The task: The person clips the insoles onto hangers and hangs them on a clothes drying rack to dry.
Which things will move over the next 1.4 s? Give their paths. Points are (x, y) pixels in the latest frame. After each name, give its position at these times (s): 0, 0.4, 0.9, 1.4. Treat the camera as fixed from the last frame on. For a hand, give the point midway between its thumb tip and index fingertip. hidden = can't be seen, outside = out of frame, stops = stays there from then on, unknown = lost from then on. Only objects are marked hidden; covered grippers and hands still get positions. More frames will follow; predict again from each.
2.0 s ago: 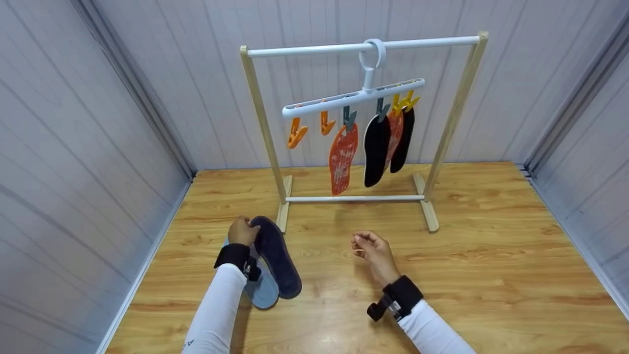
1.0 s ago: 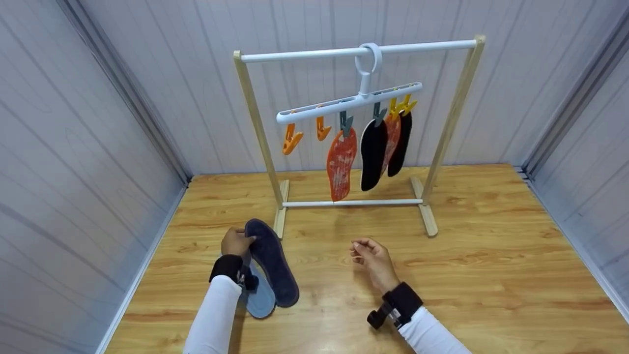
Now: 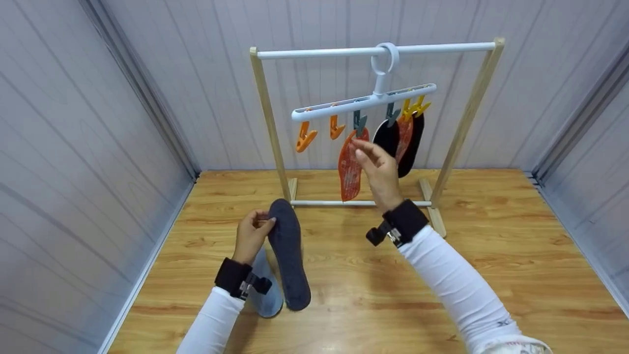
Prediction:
dark navy insole: (289, 254) (295, 241) (307, 222) (318, 208)
left hand: (270, 215) (278, 205) (293, 190) (307, 177)
right hand: (352, 146) (347, 127) (335, 117) (336, 116)

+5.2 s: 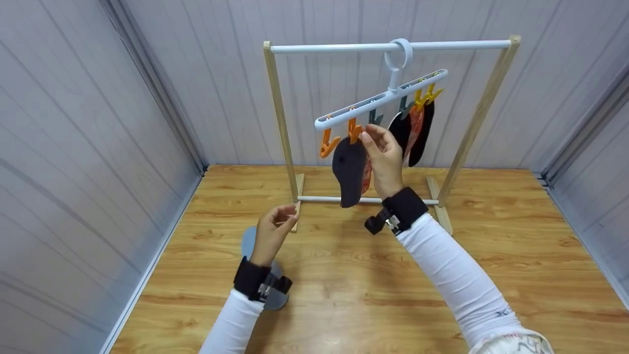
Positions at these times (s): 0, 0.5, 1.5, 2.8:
left hand: (293, 210) (255, 234) (237, 247) (251, 229)
right hand: (361, 129) (361, 138) (339, 149) (322, 123)

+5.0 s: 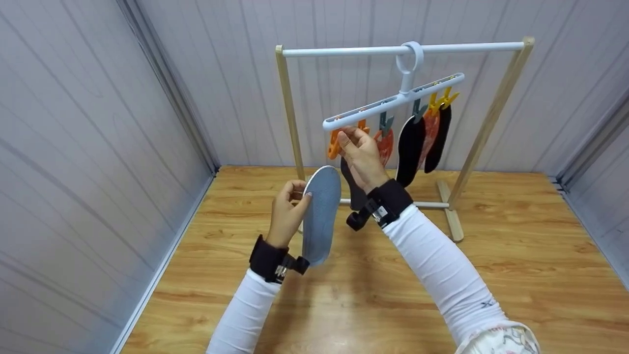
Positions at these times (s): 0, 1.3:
light blue insole: (320, 215) (319, 200)
left hand: (307, 189) (304, 177)

